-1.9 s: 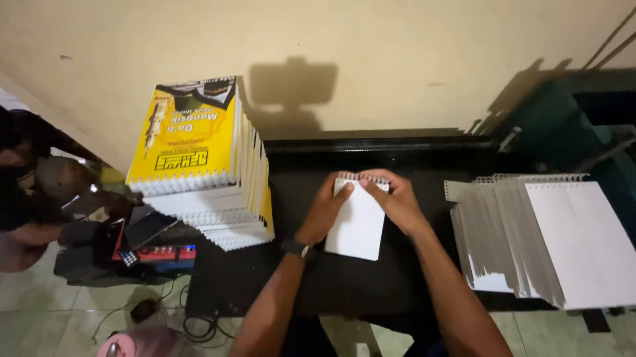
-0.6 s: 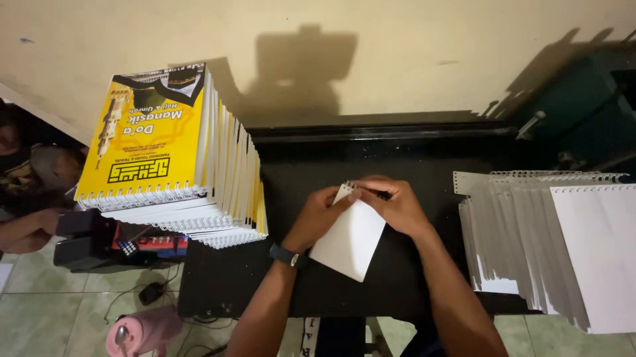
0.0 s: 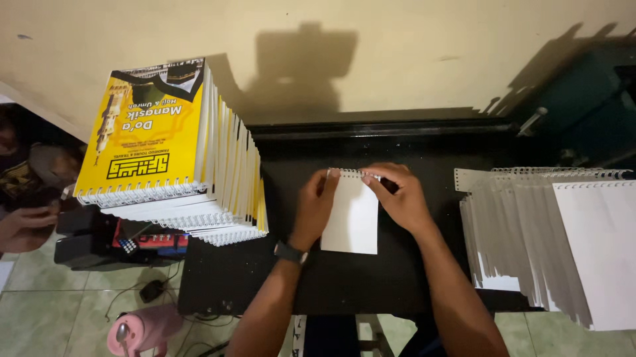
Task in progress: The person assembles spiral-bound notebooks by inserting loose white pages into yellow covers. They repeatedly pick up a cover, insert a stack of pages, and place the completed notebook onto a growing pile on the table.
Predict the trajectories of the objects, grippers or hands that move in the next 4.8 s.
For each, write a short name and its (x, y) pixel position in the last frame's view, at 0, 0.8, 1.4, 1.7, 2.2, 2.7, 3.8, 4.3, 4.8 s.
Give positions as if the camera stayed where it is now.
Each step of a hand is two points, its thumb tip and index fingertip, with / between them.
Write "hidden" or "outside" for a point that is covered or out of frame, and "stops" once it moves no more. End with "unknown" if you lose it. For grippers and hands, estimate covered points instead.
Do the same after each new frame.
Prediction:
spiral notebook with yellow cover: (351, 212) (351, 206) (353, 172) (353, 172) (352, 174) (354, 173) (349, 197) (362, 174) (368, 182)
left hand: (339, 175)/(341, 177) (335, 244)/(341, 227) (343, 205)/(344, 191) (342, 208)/(343, 192) (342, 210)/(342, 191) (343, 211)/(341, 192) (327, 206)/(325, 183) (323, 162)/(330, 156) (335, 178)/(330, 170)
right hand: (366, 185)/(363, 175) (365, 253)/(366, 227) (369, 208)/(366, 192) (367, 210)/(367, 195) (368, 211)/(365, 196) (370, 209)/(367, 195) (359, 217)/(368, 186) (378, 175)/(384, 164) (380, 190)/(394, 185)

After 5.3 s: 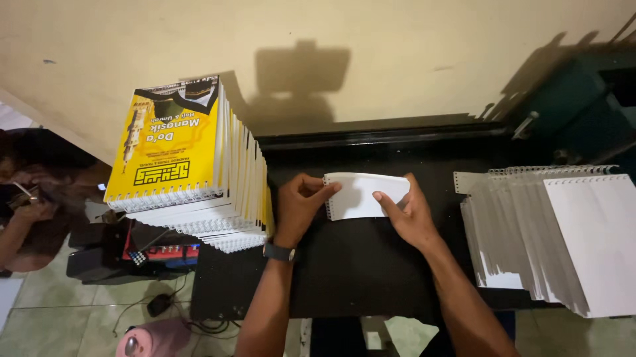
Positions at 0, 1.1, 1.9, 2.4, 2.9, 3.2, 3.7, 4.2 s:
spiral notebook with yellow cover: (366, 195) (386, 175) (332, 186) (337, 190) (342, 191) (351, 205) (354, 221) (378, 158)
left hand: (341, 190)/(326, 187) (348, 190)/(339, 185) (324, 179)/(349, 183) (331, 181)/(355, 184) (335, 185)/(360, 190) (349, 199)/(371, 211) (347, 212)/(379, 226) (348, 195)/(338, 173)
right hand: (378, 201)/(392, 199) (402, 180)/(408, 173) (381, 194)/(384, 181) (360, 224)/(354, 208) (381, 202)/(390, 201) (423, 171)/(434, 179) (384, 196)/(381, 192) (410, 181)/(406, 174)

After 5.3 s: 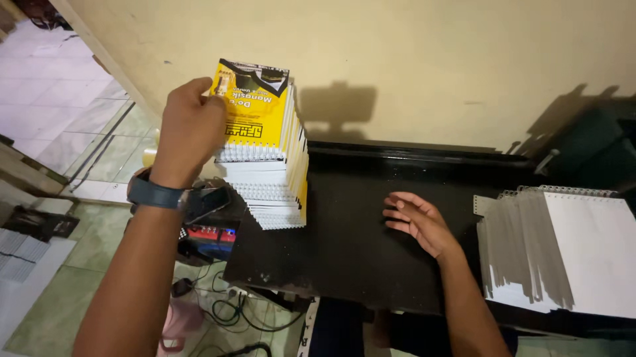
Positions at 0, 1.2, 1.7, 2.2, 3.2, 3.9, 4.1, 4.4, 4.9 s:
spiral notebook with yellow cover: (596, 253) (522, 241) (396, 207) (384, 219) (382, 218) (384, 217) (385, 219) (386, 216) (385, 214)
left hand: (219, 108)/(232, 98) (428, 241)/(441, 200) (388, 170)/(394, 170) (380, 180)/(384, 184) (378, 181)/(382, 188) (375, 178)/(380, 186) (378, 180)/(379, 186) (379, 180)/(374, 178) (374, 251)/(373, 225)
right hand: (400, 211)/(392, 201) (512, 282)/(518, 246) (416, 192)/(417, 192) (398, 189)/(396, 183) (404, 185)/(401, 181) (404, 192)/(403, 186) (404, 195)/(403, 188) (401, 190)/(400, 182) (393, 232)/(397, 216)

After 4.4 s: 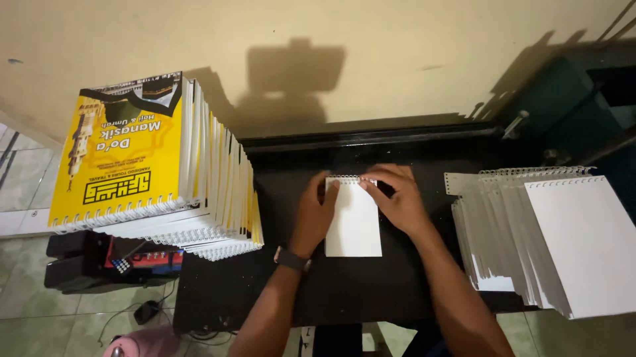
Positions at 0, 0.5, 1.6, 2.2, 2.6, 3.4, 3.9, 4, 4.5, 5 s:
spiral notebook with yellow cover: (353, 217) (351, 218) (352, 182) (352, 184) (352, 184) (352, 184) (362, 198) (362, 197) (367, 198) (369, 191)
left hand: (338, 183)/(332, 176) (346, 270)/(339, 236) (338, 215)/(339, 200) (338, 217)/(340, 204) (339, 217)/(339, 204) (341, 219)/(338, 205) (335, 218)/(333, 203) (335, 219)/(333, 202) (329, 183)/(323, 169) (331, 184)/(331, 173)
right hand: (365, 189)/(363, 181) (364, 242)/(365, 220) (367, 219)/(366, 202) (369, 220)/(366, 205) (369, 221)/(367, 206) (376, 219)/(371, 204) (373, 217)/(388, 198) (372, 221)/(387, 196) (401, 194)/(408, 173) (375, 201)/(388, 187)

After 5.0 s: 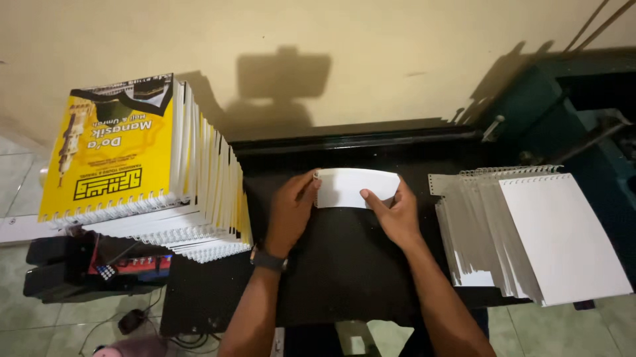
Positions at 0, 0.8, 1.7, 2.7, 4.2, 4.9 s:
spiral notebook with yellow cover: (357, 189) (360, 194) (361, 193) (368, 189) (319, 203) (324, 215)
left hand: (320, 182)/(320, 172) (328, 189)/(325, 182) (327, 194)/(324, 187) (336, 204)/(328, 199) (302, 180)/(333, 183) (320, 190)/(347, 202)
right hand: (363, 199)/(375, 185) (369, 197)/(379, 187) (373, 194)/(384, 191) (378, 187)/(388, 183) (333, 250)/(330, 211) (404, 179)/(416, 165)

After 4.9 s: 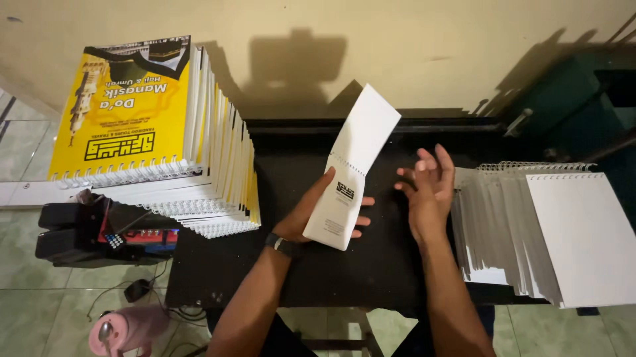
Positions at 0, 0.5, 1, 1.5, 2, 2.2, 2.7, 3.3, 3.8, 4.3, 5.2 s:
spiral notebook with yellow cover: (336, 201) (335, 202) (323, 184) (327, 185) (327, 190) (326, 193) (337, 220) (367, 179) (358, 168) (355, 175) (349, 188)
left hand: (334, 176)/(360, 190) (330, 174)/(363, 191) (307, 160)/(329, 164) (311, 159)/(336, 165) (315, 161)/(349, 170) (318, 169)/(349, 179) (346, 195)/(370, 211) (302, 164)/(348, 169) (343, 178)/(306, 136) (338, 194)/(324, 163) (326, 199)/(309, 164)
right hand: (422, 169)/(435, 156) (418, 176)/(413, 166) (349, 216)/(343, 200) (355, 216)/(356, 209) (377, 222)/(383, 213) (395, 192)/(398, 191) (363, 200)/(365, 183) (413, 172)/(411, 165) (384, 186)/(390, 174) (377, 190)/(382, 175) (376, 207)/(371, 192)

